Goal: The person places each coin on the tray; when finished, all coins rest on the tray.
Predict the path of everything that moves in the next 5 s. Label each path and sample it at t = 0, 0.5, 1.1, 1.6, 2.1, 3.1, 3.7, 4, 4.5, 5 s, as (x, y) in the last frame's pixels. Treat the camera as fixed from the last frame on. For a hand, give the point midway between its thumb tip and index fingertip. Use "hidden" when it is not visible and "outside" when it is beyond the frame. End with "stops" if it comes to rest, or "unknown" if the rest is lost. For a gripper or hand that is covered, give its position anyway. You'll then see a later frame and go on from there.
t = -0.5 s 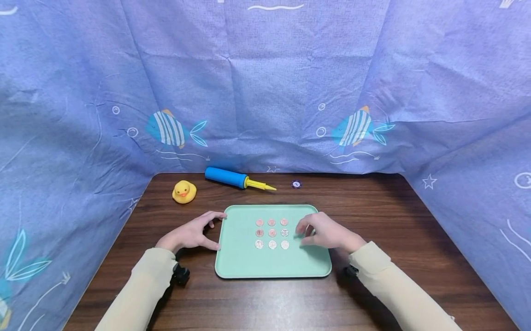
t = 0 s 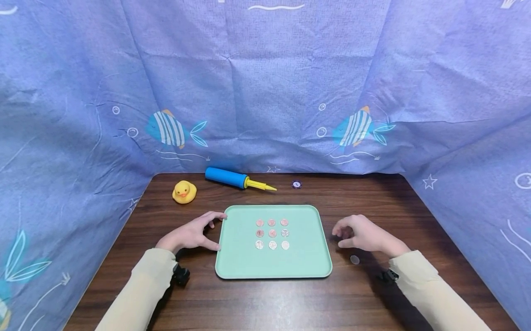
small pale round coin: (354, 259) (354, 259) (354, 255) (353, 255) (352, 254) (350, 253) (350, 253) (351, 251) (351, 246) (342, 241)
right hand: (337, 243) (354, 260) (353, 257) (353, 257) (354, 257) (353, 255) (353, 254) (353, 253) (349, 250) (342, 245)

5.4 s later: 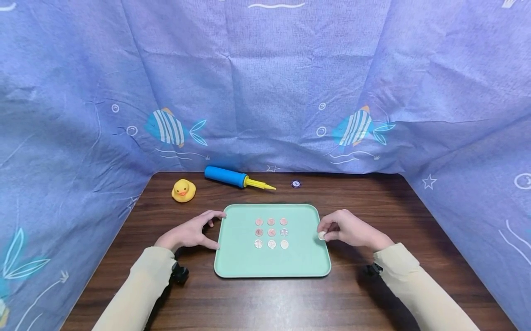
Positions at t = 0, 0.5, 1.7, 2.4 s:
small pale round coin: (322, 235) (298, 238) (263, 254) (258, 258)
right hand: (322, 239) (298, 242) (260, 258) (257, 260)

